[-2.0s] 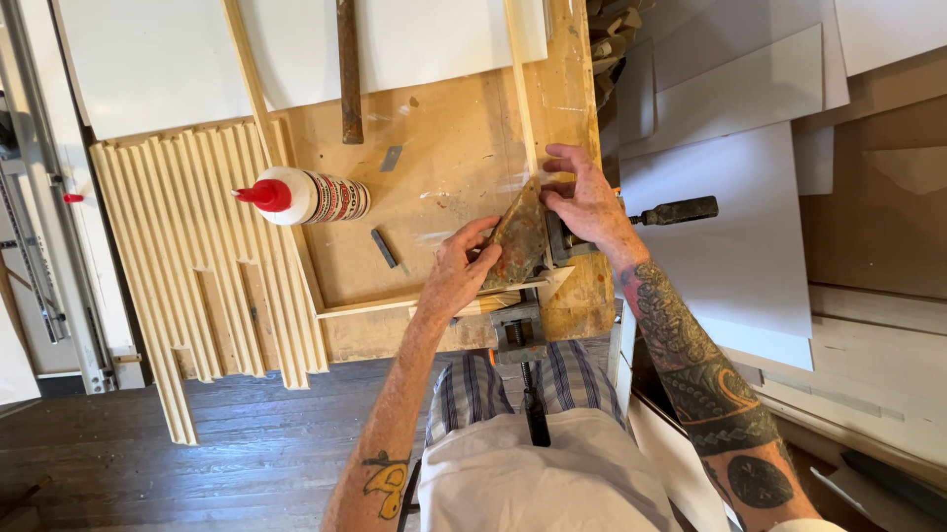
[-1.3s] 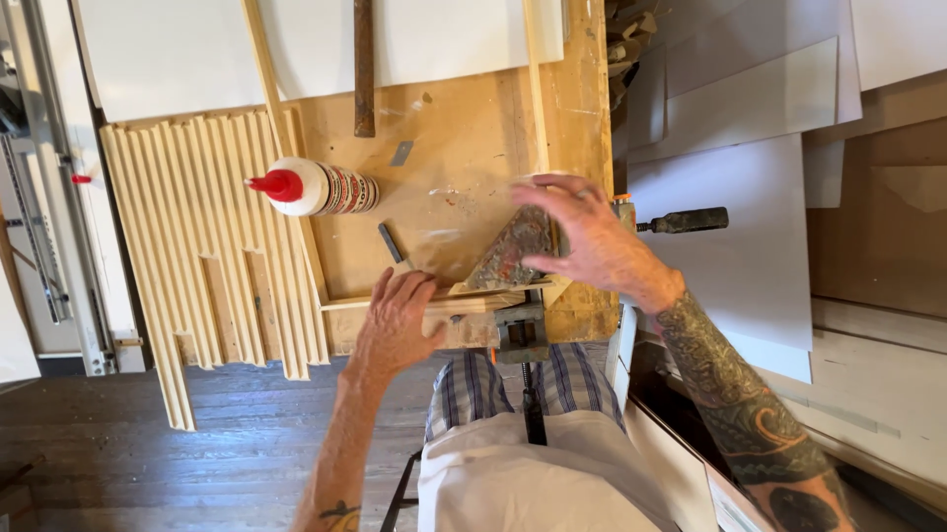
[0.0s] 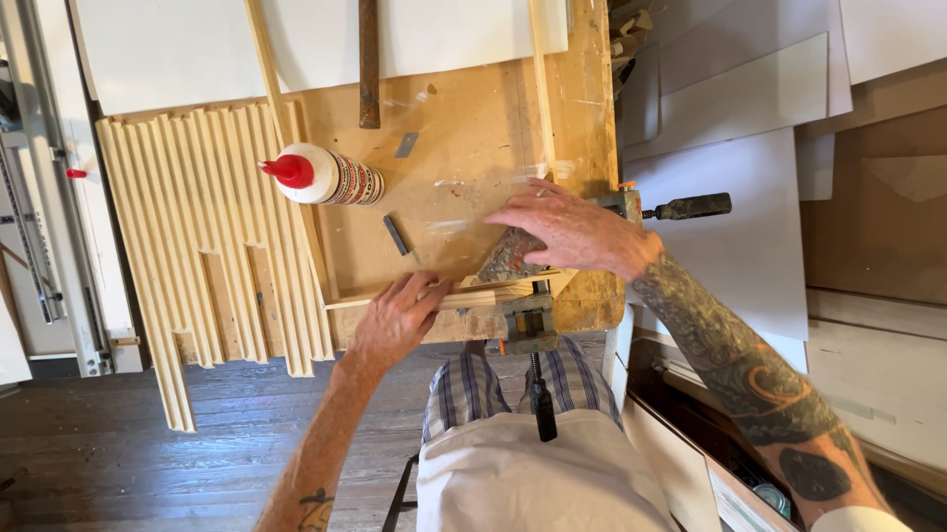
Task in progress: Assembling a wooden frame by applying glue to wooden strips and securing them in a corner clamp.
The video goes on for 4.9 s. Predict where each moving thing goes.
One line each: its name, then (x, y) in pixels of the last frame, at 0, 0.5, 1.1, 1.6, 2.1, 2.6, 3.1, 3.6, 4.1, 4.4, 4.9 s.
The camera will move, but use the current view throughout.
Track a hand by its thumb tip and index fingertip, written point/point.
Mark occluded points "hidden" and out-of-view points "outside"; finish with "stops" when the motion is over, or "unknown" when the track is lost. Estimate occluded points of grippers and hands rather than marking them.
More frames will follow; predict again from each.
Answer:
long thin wooden strip: (542, 81) (542, 81) (542, 81) (542, 81) (542, 81) (542, 81) (542, 81) (549, 61) (554, 61) (550, 69) (552, 71)
short mitred wooden moulding offcut: (482, 296) (522, 286) (547, 275) (550, 275) (561, 283) stops
left hand: (433, 310)/(450, 289) (476, 308)/(494, 299) (520, 290)/(538, 283) (524, 290)/(541, 284) (524, 290)/(540, 284) (519, 291)/(538, 283) (533, 300)/(549, 283) (542, 310)/(562, 256) stops
right hand: (524, 262)/(493, 221) (612, 313)/(617, 296) (526, 419)/(548, 396) (543, 403)/(519, 409) (540, 407)/(514, 414) (543, 416)/(531, 411) (568, 386)/(577, 405) (537, 32)/(548, 19) (537, 49)/(549, 28) (535, 58)/(544, 34) (539, 65)/(550, 51)

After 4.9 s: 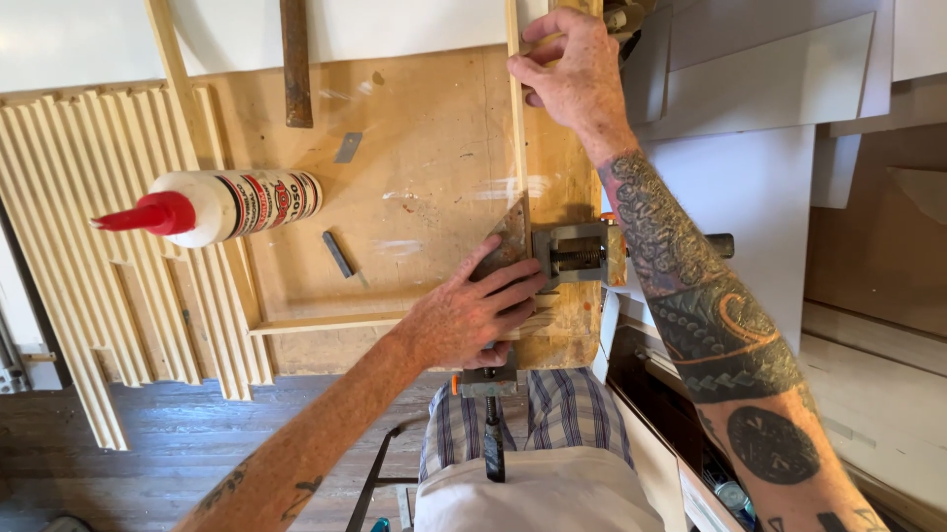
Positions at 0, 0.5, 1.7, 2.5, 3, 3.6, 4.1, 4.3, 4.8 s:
clamp screw with black handle: (716, 245) (716, 245) (696, 244) (696, 254) (690, 257) (686, 253) (678, 252) stops
left hand: (503, 355)/(530, 301) (509, 334)/(530, 305) stops
right hand: (508, 61)/(522, 43) (570, 159)/(575, 159) (715, 261)/(707, 238) (702, 232)/(692, 264) (700, 261)/(684, 248) (688, 273)/(684, 236) (658, 263)/(677, 249) (659, 267)/(680, 267) (649, 270)/(674, 264)

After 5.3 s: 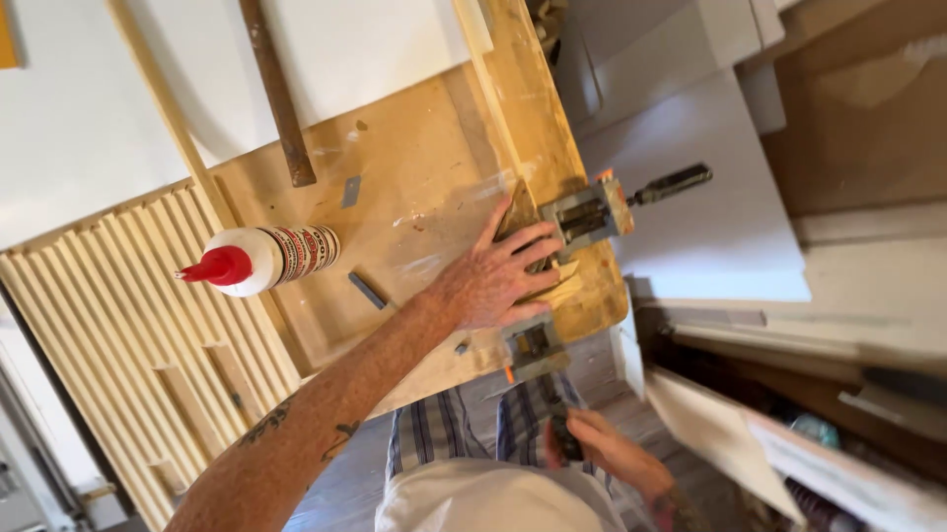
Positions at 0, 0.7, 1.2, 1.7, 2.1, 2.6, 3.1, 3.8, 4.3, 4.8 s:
clamp screw with black handle: (564, 430) (591, 432) stops
short thin wooden strip: (430, 332) (430, 332) (430, 332) (435, 338) (433, 338) (428, 337) (436, 336) (437, 336) (443, 337) (452, 339)
short mitred wooden moulding offcut: (550, 290) (550, 290) (524, 312) (523, 318) (516, 320) (516, 321) (514, 322) (512, 322) (543, 307) (535, 307)
left hand: (551, 308)/(548, 277) (549, 307)/(551, 272) (442, 318)/(448, 293) (424, 348)/(426, 330) (420, 348)/(423, 332) (412, 342)/(418, 327) (425, 344)/(434, 327) (426, 343)/(435, 328) (539, 323)/(567, 283) (520, 318)/(564, 281)
right hand: (571, 417)/(564, 418) (547, 401)/(578, 372) (506, 340)/(572, 289) (512, 340)/(567, 298) (512, 338)/(556, 302) (512, 337)/(554, 301) (512, 341)/(552, 303) (511, 339)/(552, 301) (515, 337)/(550, 302) (506, 332)/(548, 300)

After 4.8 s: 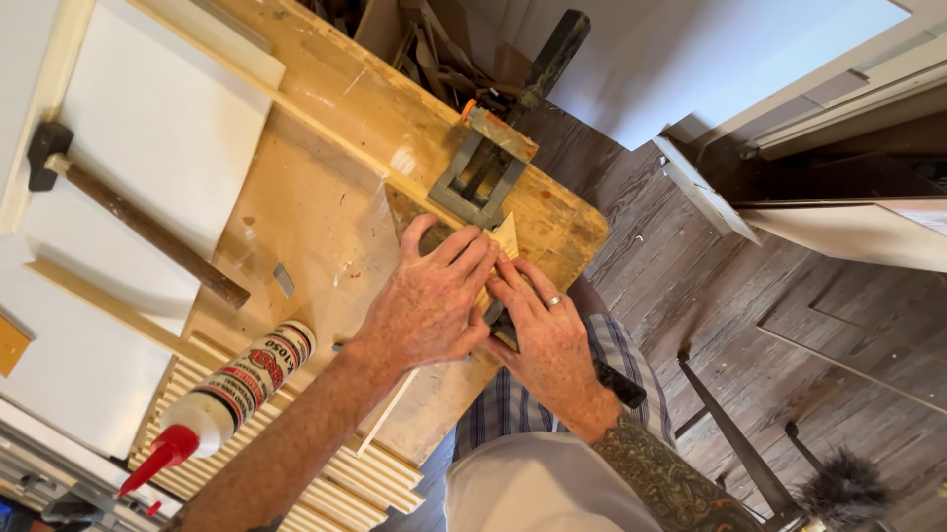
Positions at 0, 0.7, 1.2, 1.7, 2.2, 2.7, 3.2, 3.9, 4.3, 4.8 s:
clamp screw with black handle: (617, 384) (617, 384) (617, 384) (617, 384) (617, 384) (604, 378) (608, 378) (602, 363) stops
short thin wooden strip: (410, 377) (432, 374) (434, 368) (428, 376) (438, 377) (454, 371) (455, 368) hidden hidden hidden
short mitred wooden moulding offcut: (487, 290) (482, 296) (480, 290) (489, 288) (497, 274) (493, 275) (493, 273) (505, 261) stops
left hand: (473, 313)/(493, 250) (482, 309)/(502, 250) (483, 310)/(505, 240) (486, 306)/(500, 252) (491, 309)/(498, 247) (487, 307)/(494, 251) (488, 309)/(495, 250) (495, 294)/(504, 240) (497, 293)/(504, 240) (490, 298)/(502, 241)
right hand: (478, 327)/(491, 278) (482, 329)/(494, 277) (483, 332)/(496, 280) (484, 332)/(495, 279) (543, 373)/(565, 313) (595, 395)/(598, 358) (603, 374)/(584, 374) (581, 378)/(617, 383) (579, 377)/(611, 387) (573, 358)/(615, 391)

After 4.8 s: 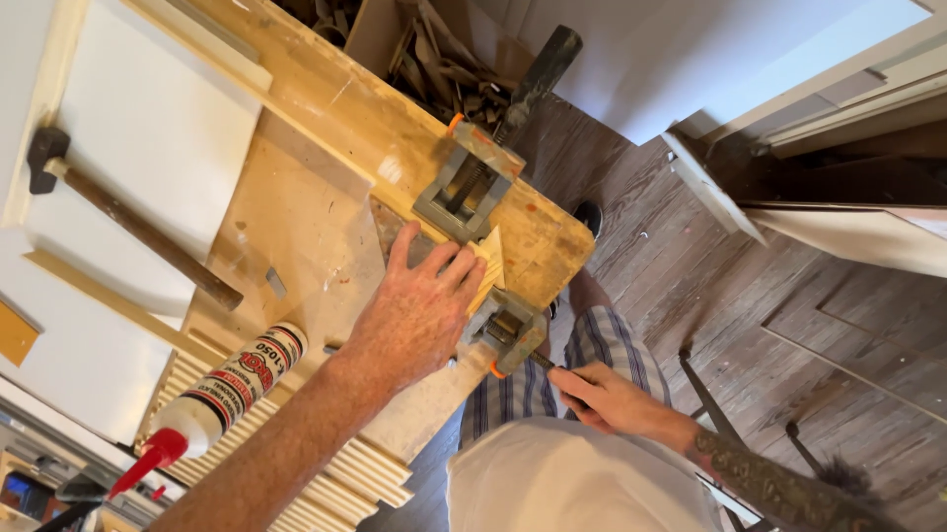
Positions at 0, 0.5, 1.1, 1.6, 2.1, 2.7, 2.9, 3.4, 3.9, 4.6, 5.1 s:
clamp screw with black handle: (577, 387) (602, 393) (603, 392) (603, 392) (603, 392) (587, 385) (585, 390) (588, 392) (582, 389) stops
right hand: (551, 377)/(591, 411) (592, 401)/(587, 392) (540, 280)/(527, 270) (510, 268)/(496, 267) (512, 271)/(500, 269) (564, 386)/(571, 348) (565, 401)/(572, 366) (574, 362)/(554, 412) (561, 386)/(575, 397) (547, 385)/(588, 389) (564, 396)/(592, 405)

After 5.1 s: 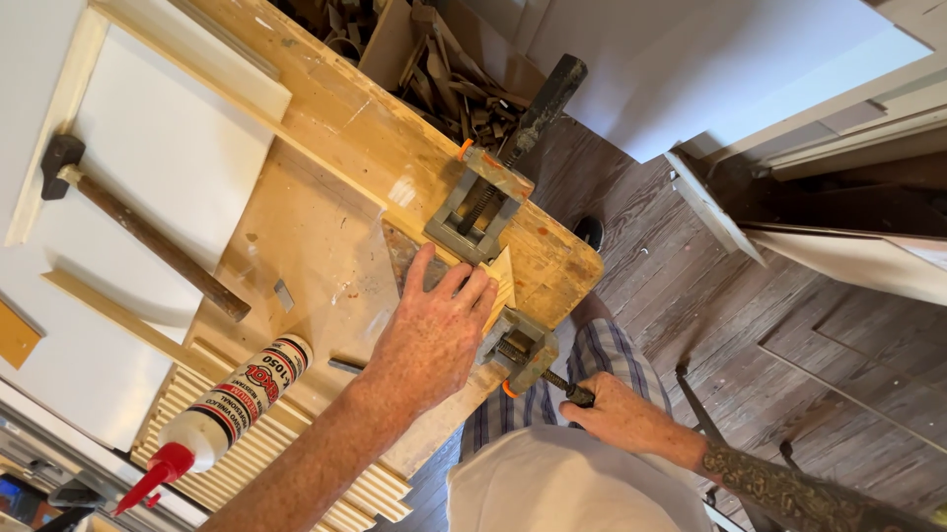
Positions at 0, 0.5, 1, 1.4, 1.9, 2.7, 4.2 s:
clamp screw with black handle: (547, 103) (547, 103) (547, 103) (547, 103) (547, 103) (547, 103) (576, 117)
left hand: (471, 329)/(485, 284) (475, 321)/(482, 289) (487, 333)/(464, 289) (509, 352)/(489, 286) (487, 353)/(485, 283) (487, 342)/(500, 280) (614, 369)/(631, 411)
right hand: (567, 412)/(595, 421) (566, 413)/(597, 433) (566, 410)/(604, 426) (556, 413)/(596, 441) (548, 406)/(579, 378) (561, 427)/(595, 442) (567, 147)/(586, 117)

